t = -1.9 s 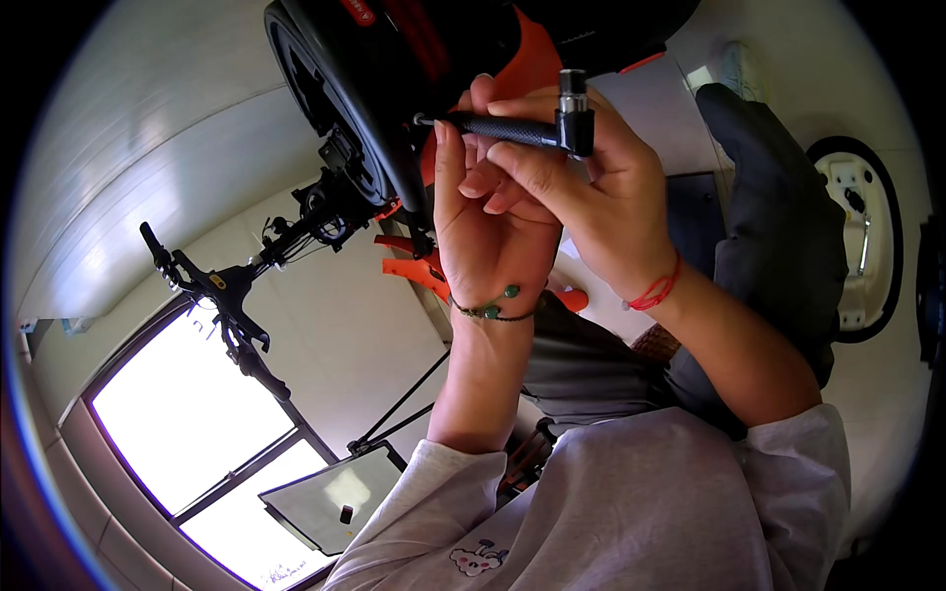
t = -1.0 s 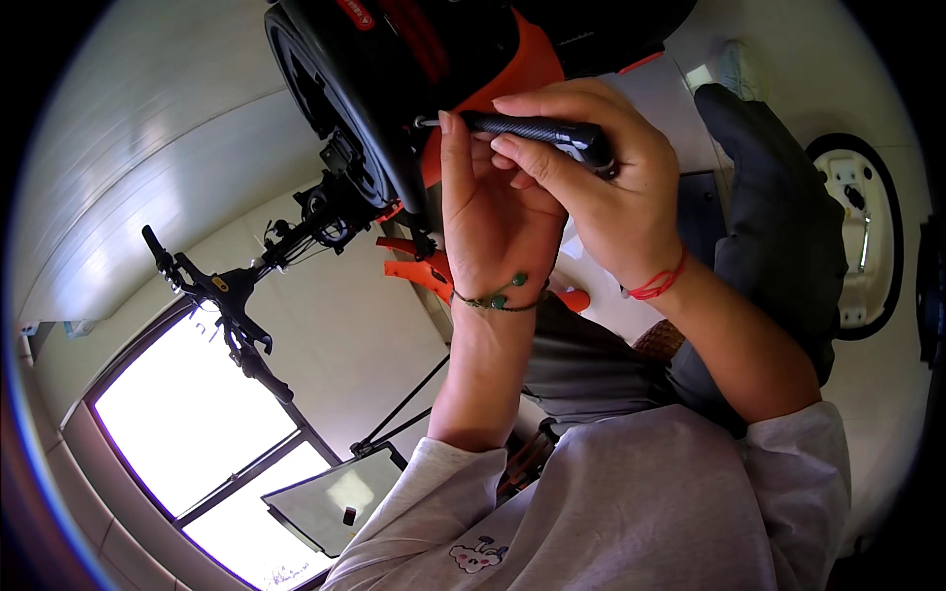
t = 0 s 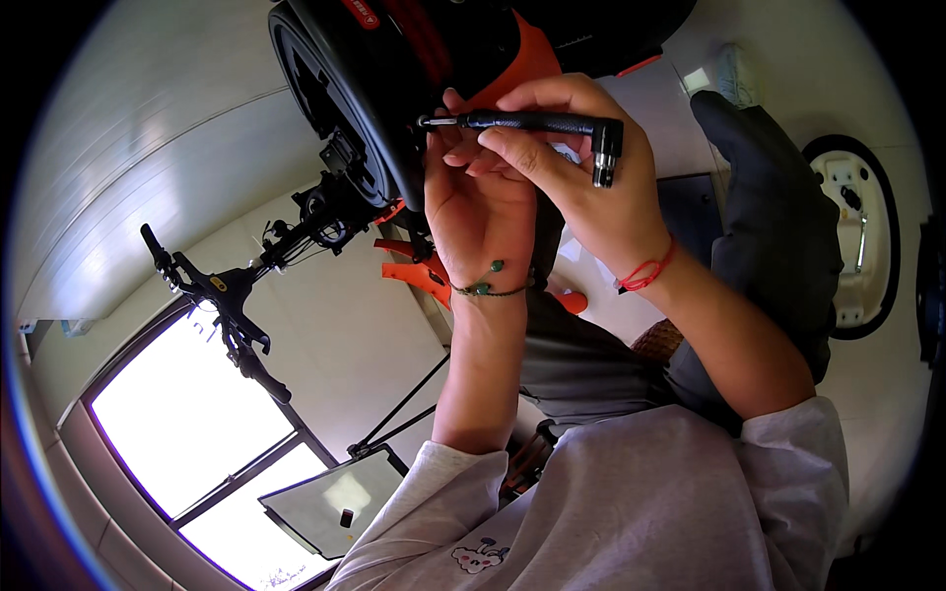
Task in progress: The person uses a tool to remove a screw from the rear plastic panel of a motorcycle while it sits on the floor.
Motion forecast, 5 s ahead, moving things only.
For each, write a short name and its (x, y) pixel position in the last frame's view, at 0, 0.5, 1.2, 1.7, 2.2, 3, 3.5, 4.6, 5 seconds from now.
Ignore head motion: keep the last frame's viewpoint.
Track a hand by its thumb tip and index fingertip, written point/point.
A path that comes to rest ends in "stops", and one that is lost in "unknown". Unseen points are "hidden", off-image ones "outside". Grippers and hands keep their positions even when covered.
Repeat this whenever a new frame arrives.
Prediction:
black L-shaped screwdriver: (535, 121) (531, 121) (534, 115) (534, 96) (531, 109) (614, 90) (588, 6) outside outside
small metal screw: (423, 121) (422, 121) (421, 118) (422, 120) (421, 118) (478, 135) hidden hidden hidden
left hand: (425, 138)/(445, 97) (409, 135)/(421, 108) (418, 124)/(410, 89) (421, 124)/(407, 95) (420, 126)/(411, 106) (457, 135)/(460, 119) (576, 219)/(589, 216) (356, 12)/(422, 11) outside
right hand: (498, 140)/(505, 101) (502, 137)/(498, 101) (501, 130)/(510, 76) (515, 116)/(508, 71) (517, 121)/(515, 71) (619, 79)/(603, 45) outside outside outside

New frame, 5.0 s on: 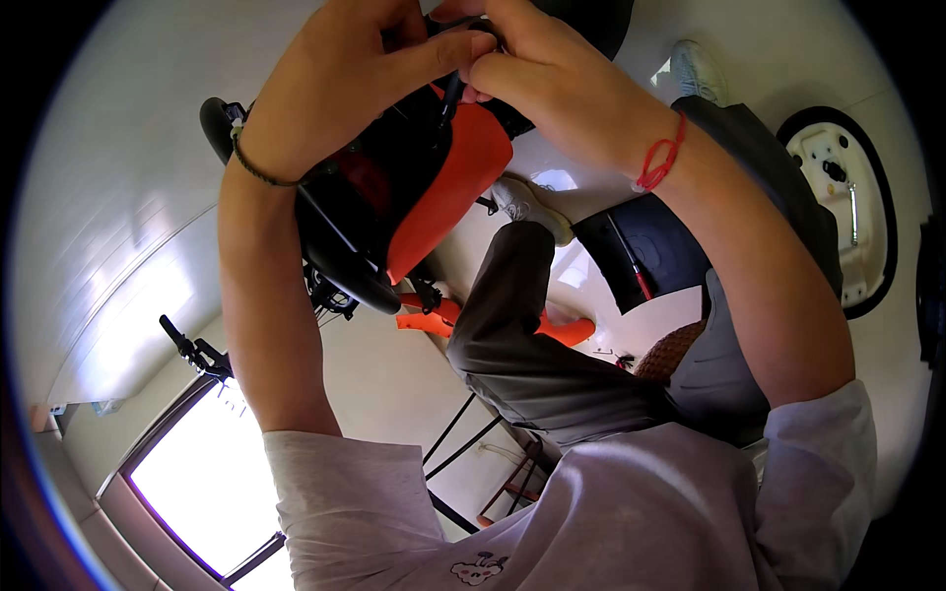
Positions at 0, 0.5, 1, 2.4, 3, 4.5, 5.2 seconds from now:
black L-shaped screwdriver: (463, 62) (463, 63) (468, 77) (466, 75) (477, 83) (450, 68) (450, 77)
left hand: (475, 40)/(471, 1) (490, 85)/(480, 44) (504, 91)/(471, 51) (486, 75)/(498, 27) (547, 37)/(462, 24) (442, 59)/(460, 39) (443, 66)/(481, 47)
right hand: (464, 59)/(440, 36) (458, 102)/(460, 92) (435, 116)/(452, 127) (434, 100)/(426, 101) (439, 102)/(449, 111) (434, 108)/(450, 104) (419, 118)/(432, 106)

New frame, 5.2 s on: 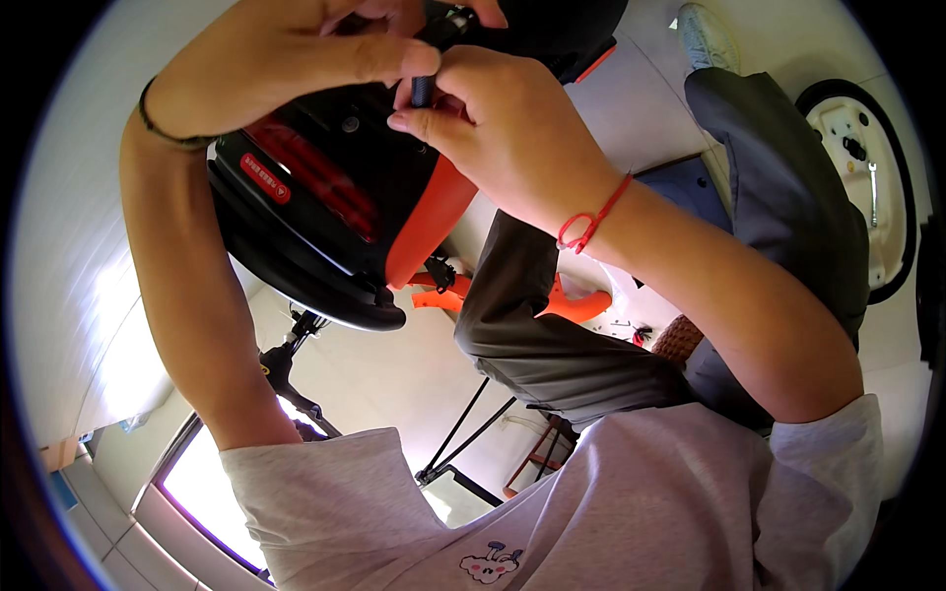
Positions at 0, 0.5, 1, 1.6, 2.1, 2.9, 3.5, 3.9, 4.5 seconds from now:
black L-shaped screwdriver: (426, 77) (446, 65) (443, 69) (423, 77) (451, 60) (426, 65) (442, 56) (428, 58) (439, 48)
left hand: (411, 71)/(457, 37) (502, 7)/(484, 35) (480, 39)/(445, 31) (467, 72)/(499, 28) (512, 10)/(473, 32) (500, 17)/(471, 17) (486, 17)/(444, 45) (461, 28)/(474, 11) (437, 12)/outside
right hand: (398, 125)/(412, 109) (414, 90)/(436, 76) (408, 94)/(422, 76) (410, 119)/(419, 102) (410, 85)/(429, 69) (410, 105)/(419, 88) (415, 88)/(432, 66) (413, 95)/(420, 72) (414, 75)/(422, 61)

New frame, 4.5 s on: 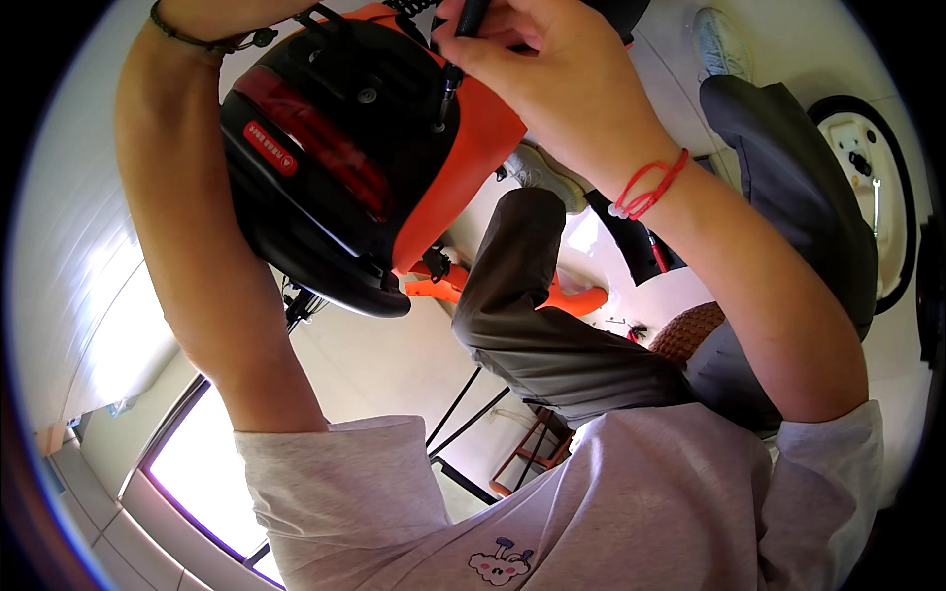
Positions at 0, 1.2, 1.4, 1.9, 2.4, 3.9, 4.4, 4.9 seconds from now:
black L-shaped screwdriver: (470, 21) (466, 27) (460, 30) (463, 36) (470, 40) (483, 42) (486, 40) (516, 44)
left hand: outside (488, 73)/(477, 50) (482, 54)/(507, 14) (494, 32)/(477, 6) (485, 31)/(444, 17) (497, 78)/(475, 69) (502, 65)/(490, 54) (507, 75)/(512, 66)
right hand: (442, 46)/(450, 33) (452, 58)/(459, 27) (453, 55)/(456, 29) (441, 72)/(454, 38) (456, 69)/(474, 50) (442, 60)/(463, 36) (450, 76)/(471, 34) (440, 75)/(450, 34)

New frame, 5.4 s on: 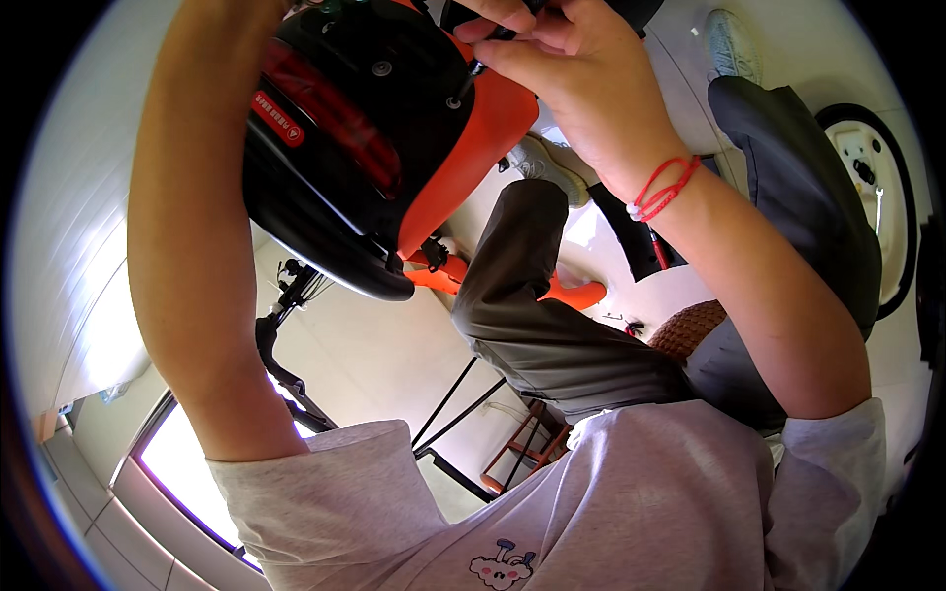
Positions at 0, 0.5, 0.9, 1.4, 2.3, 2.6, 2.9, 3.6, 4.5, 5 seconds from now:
black L-shaped screwdriver: (517, 21) (530, 27) (539, 29) (541, 23) (562, 2) (566, 1) outside outside outside outside
left hand: (537, 35)/(517, 35) (544, 37)/(505, 26) (479, 39)/(469, 33) (448, 91)/(444, 70) (433, 90)/(430, 83) (433, 97)/(434, 88) (440, 104)/(441, 80) (446, 89)/(444, 78) (445, 98)/(444, 85) (440, 96)/(434, 78)
right hand: (469, 48)/(479, 5) (473, 55)/(485, 28) (476, 46)/(480, 38) (495, 33)/(507, 25) outside outside outside outside outside outside

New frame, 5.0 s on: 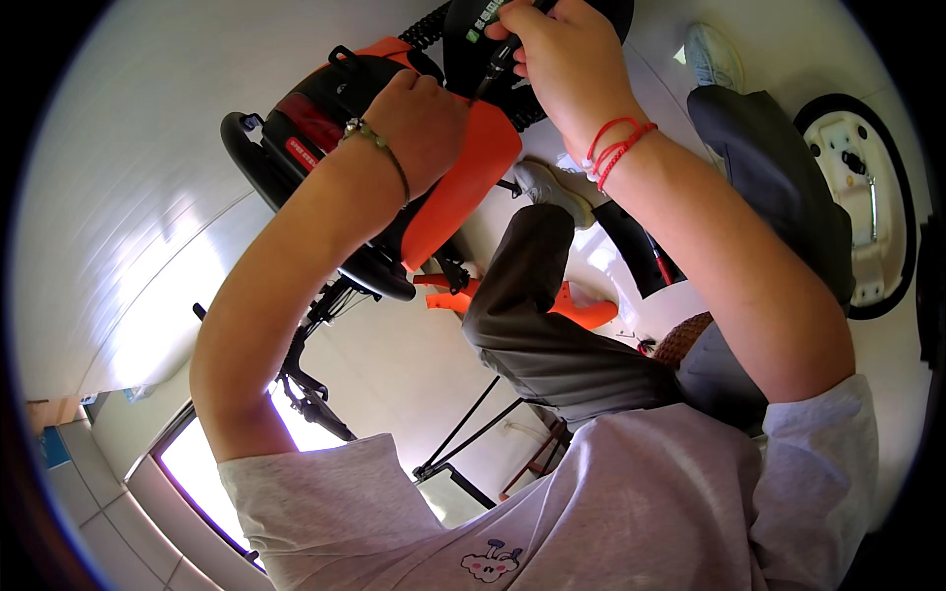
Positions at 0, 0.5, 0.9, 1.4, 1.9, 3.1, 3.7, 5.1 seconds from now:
black L-shaped screwdriver: (517, 35) outside outside (586, 40) (584, 51) (422, 25) (257, 139) (319, 73)
orange and black electric motorcycle: (383, 179) (383, 179) (383, 179) (383, 179) (370, 187) (440, 229) (428, 243) (428, 243)
left hand: (436, 136)/(430, 122) (470, 124)/(463, 115) (285, 158)/(298, 199) (339, 274)/(351, 269) (405, 196)/(399, 213) (490, 382)/(465, 390) (351, 370)/(372, 362) unknown
right hand: (514, 9)/(500, 24) outside outside outside (539, 14)/(533, 20) outside/(408, 17) (232, 157)/(259, 154) (287, 63)/(310, 68)

